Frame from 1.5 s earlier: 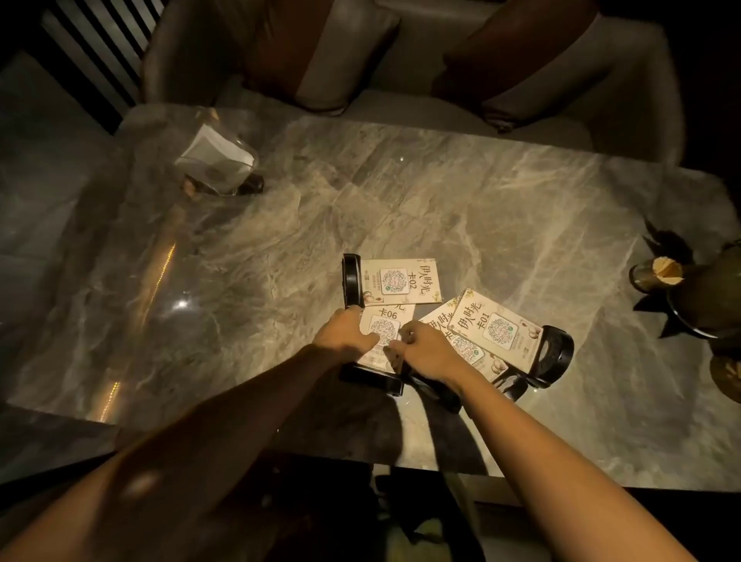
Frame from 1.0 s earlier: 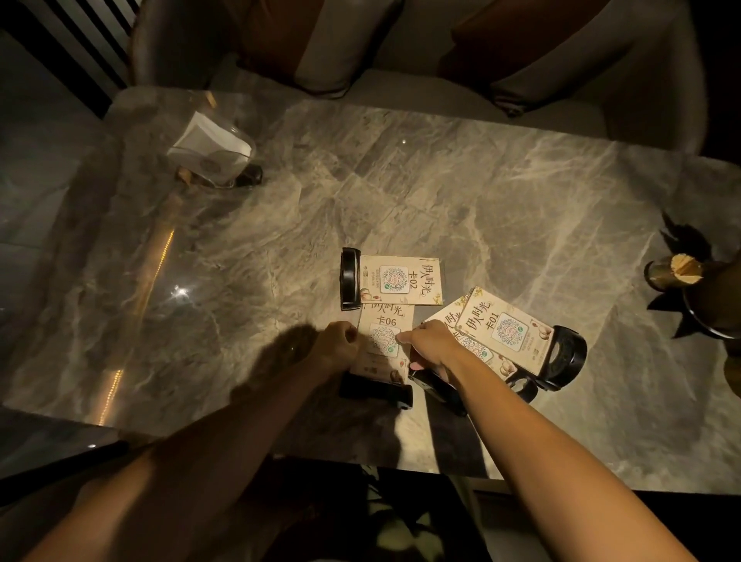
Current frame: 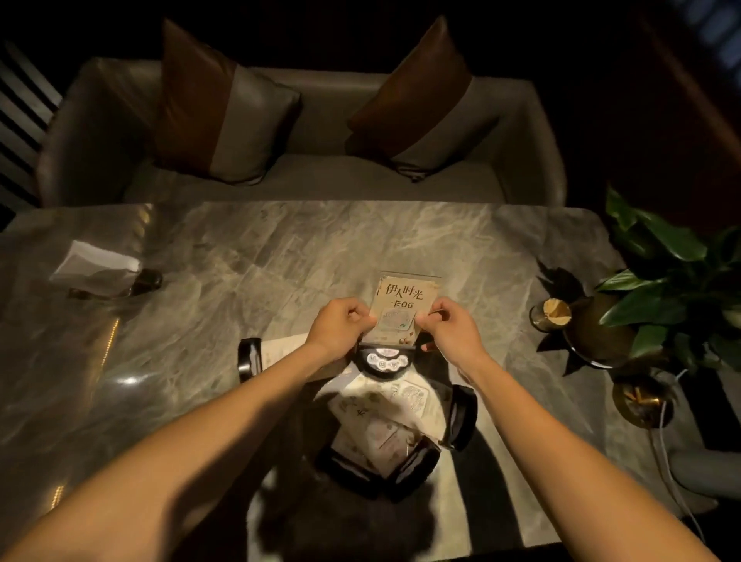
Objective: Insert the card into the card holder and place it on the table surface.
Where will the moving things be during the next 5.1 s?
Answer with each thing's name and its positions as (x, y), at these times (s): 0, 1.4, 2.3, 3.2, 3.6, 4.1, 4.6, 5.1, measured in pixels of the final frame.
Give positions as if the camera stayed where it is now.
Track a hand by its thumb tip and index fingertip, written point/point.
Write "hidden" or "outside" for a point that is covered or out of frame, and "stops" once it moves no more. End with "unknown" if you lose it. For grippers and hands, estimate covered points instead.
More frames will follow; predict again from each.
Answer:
acrylic card holder with black base, card 06: (396, 324) (443, 282) stops
acrylic card holder with black base, card 01: (419, 400) (418, 403) (460, 328) (466, 333) stops
acrylic card holder with black base, card 09: (383, 440) (383, 440) (383, 440) (383, 431) (374, 432) (385, 403) (398, 304) (398, 300)
acrylic card holder with black base, card 10: (357, 454) (357, 454) (357, 454) (357, 454) (357, 454) (340, 421) (332, 291) (336, 275)
left hand: (376, 318)/(372, 323) (390, 365)/(390, 356) (442, 308)/(441, 301) (361, 395)/(341, 375) (347, 435)/(328, 411) (335, 414)/(337, 414) (318, 303)/(315, 300) (320, 291)/(318, 290)
right hand: (425, 317)/(430, 320) (417, 380)/(414, 371) (478, 330)/(478, 328) (398, 413)/(404, 400) (398, 430)/(407, 413) (406, 403)/(406, 401) (415, 315)/(414, 298) (413, 318)/(415, 310)

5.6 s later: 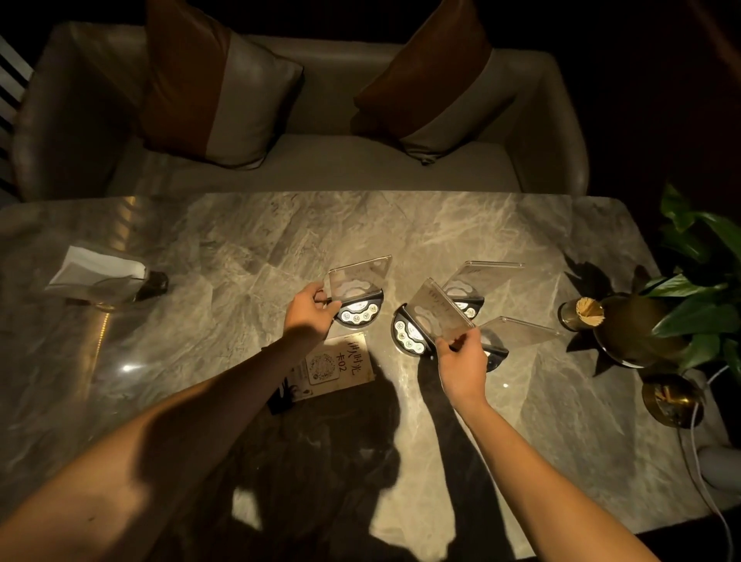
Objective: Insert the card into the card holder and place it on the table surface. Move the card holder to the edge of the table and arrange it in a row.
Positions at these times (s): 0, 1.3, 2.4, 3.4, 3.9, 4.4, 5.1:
acrylic card holder with black base, card 06: (477, 284) (477, 284) (477, 284) (485, 280) (482, 296) (527, 213) (590, 183)
acrylic card holder with black base, card 01: (509, 338) (509, 338) (509, 338) (492, 341) (526, 336) (617, 197) (648, 182)
acrylic card holder with black base, card 02: (322, 370) (368, 380) (370, 398) stops
left hand: (336, 311)/(327, 297) (358, 358)/(357, 359) (370, 388)/(371, 378) (505, 297)/(504, 251) (490, 280)/(506, 264) (559, 168)/(584, 144) (614, 149)/(629, 141)
right hand: (439, 344)/(449, 339) (410, 375)/(412, 380) (418, 403)/(412, 393) (532, 343)/(516, 310) (584, 332)/(564, 322) (697, 164)/(681, 142) (711, 150)/(693, 150)

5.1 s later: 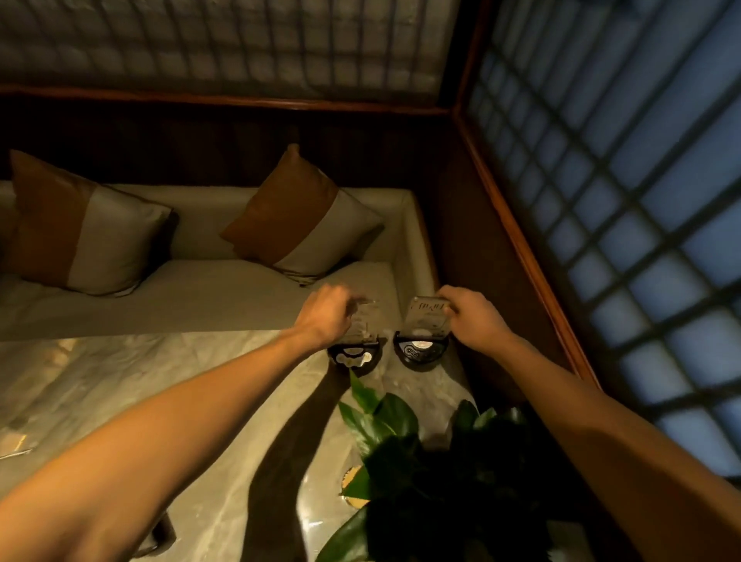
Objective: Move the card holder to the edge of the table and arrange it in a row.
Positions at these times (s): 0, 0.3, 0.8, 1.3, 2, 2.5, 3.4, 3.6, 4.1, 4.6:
acrylic card holder with black base, card 06: (359, 334) (381, 330) stops
acrylic card holder with black base, card 01: (424, 330) (434, 330) (433, 338) (435, 336) (443, 327) stops
acrylic card holder with black base, card 09: (109, 533) (109, 533) (109, 533) (109, 533) (109, 533) (101, 527) (255, 359) (287, 336) (314, 330) (316, 332)
acrylic card holder with black base, card 10: (60, 476) (60, 476) (60, 476) (60, 476) (60, 476) (64, 472) (182, 390) (228, 351) (271, 340) (270, 339)
left hand: (347, 309)/(369, 299) (371, 312)/(388, 300) (384, 308)/(395, 298) (351, 312)/(350, 281) (11, 460)/(3, 392) outside (143, 366)/(159, 351) (199, 331)/(211, 320) (253, 314)/(264, 307) (250, 318)/(259, 298)
right hand: (448, 308)/(435, 306) (459, 308)/(448, 307) (456, 327)/(444, 312) (430, 297)/(432, 276) (90, 448)/(138, 366) (75, 538)/(74, 479) (264, 332)/(243, 318) (297, 310)/(277, 300) (325, 307)/(310, 303) (318, 317)/(317, 303)

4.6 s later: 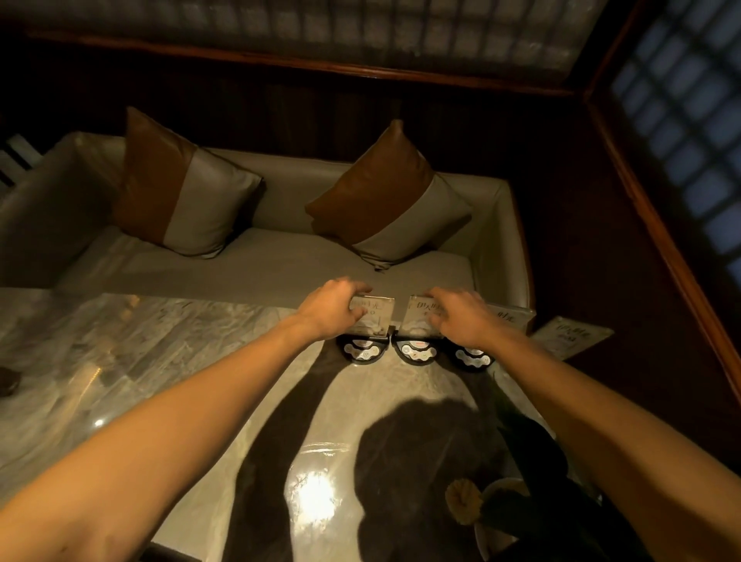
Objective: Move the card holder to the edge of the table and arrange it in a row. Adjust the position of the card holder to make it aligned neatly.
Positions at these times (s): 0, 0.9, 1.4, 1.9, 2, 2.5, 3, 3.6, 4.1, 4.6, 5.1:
acrylic card holder with black base, card 02: outside outside outside (166, 530) (188, 492) (262, 351) (285, 327) (296, 319) stops
left hand: (362, 308)/(369, 285) (111, 522)/(113, 445) outside/(57, 540) (104, 502)/(103, 503) (127, 467)/(133, 467) (234, 325)/(240, 320) (263, 305)/(270, 293) (356, 283)/(349, 247) (506, 313)/(506, 277) (508, 312)/(515, 307) (510, 310)/(520, 306)
right hand: (430, 315)/(427, 298) outside/(176, 461) outside (163, 488)/(156, 493) (183, 453)/(177, 458) (279, 325)/(272, 324) (311, 310)/(302, 298) (421, 284)/(416, 245) (569, 327)/(564, 292) (584, 335)/(573, 323) (591, 329)/(577, 314)

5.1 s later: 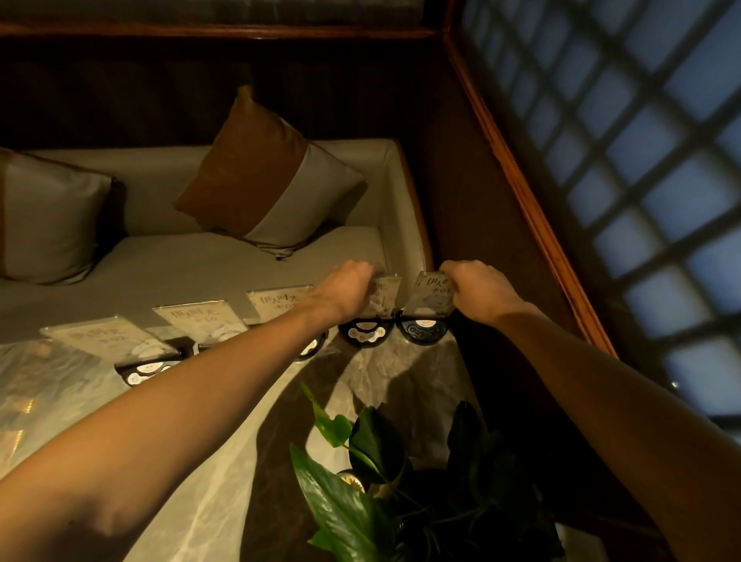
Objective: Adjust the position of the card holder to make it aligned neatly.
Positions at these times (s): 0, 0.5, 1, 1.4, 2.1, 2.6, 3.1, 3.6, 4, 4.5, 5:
acrylic card holder with black base, card 06: (373, 307) (373, 309) (369, 309) (346, 309) stops
acrylic card holder with black base, card 01: (427, 306) (425, 310) (423, 310) (440, 295) stops
acrylic card holder with black base, card 10: (208, 324) (208, 324) (208, 324) (208, 324) (208, 324) (208, 324) (208, 324) (216, 331) (227, 321) (234, 317) (235, 316)
left hand: (368, 287)/(381, 280) (371, 287)/(382, 278) (365, 294)/(368, 259) (266, 310)/(275, 294) (270, 290)/(277, 287) (275, 293)/(281, 284) (224, 323)/(231, 292) (180, 313)/(186, 309) (192, 301)/(196, 298) (199, 299)/(202, 299) (199, 304)/(205, 289)
right hand: (454, 291)/(441, 277) (451, 296)/(439, 288) (433, 289)/(433, 265) (313, 292)/(309, 279) (314, 285)/(306, 291) (317, 285)/(309, 290) (273, 282)/(276, 253) (217, 298)/(222, 301) (228, 290)/(233, 294) (234, 289)/(239, 293) (231, 289)/(233, 291)

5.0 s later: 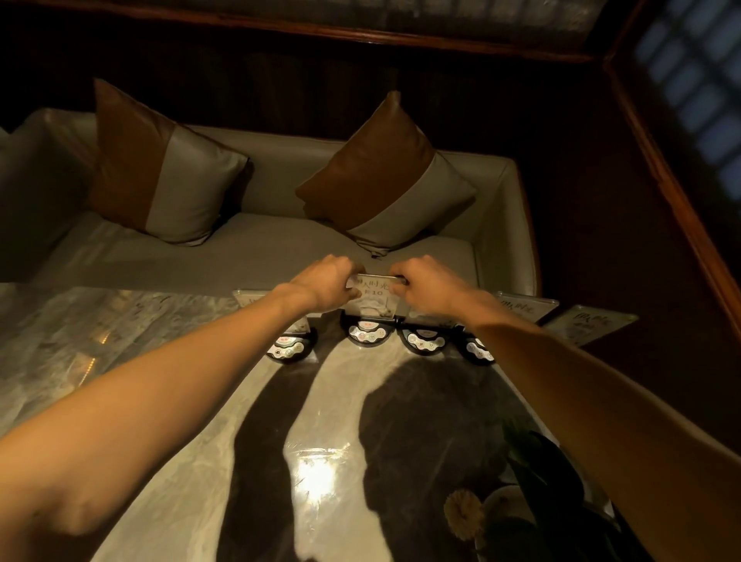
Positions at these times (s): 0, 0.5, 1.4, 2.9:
acrylic card holder with black base, card 02: (281, 327) (273, 326) (288, 303) (295, 306)
left hand: (357, 293)/(359, 279) (259, 328)/(265, 306) (280, 280)/(282, 278) (299, 290)/(304, 255)
right hand: (392, 285)/(389, 286) (294, 303)/(298, 282) (314, 278)/(321, 277) (326, 287)/(334, 262)

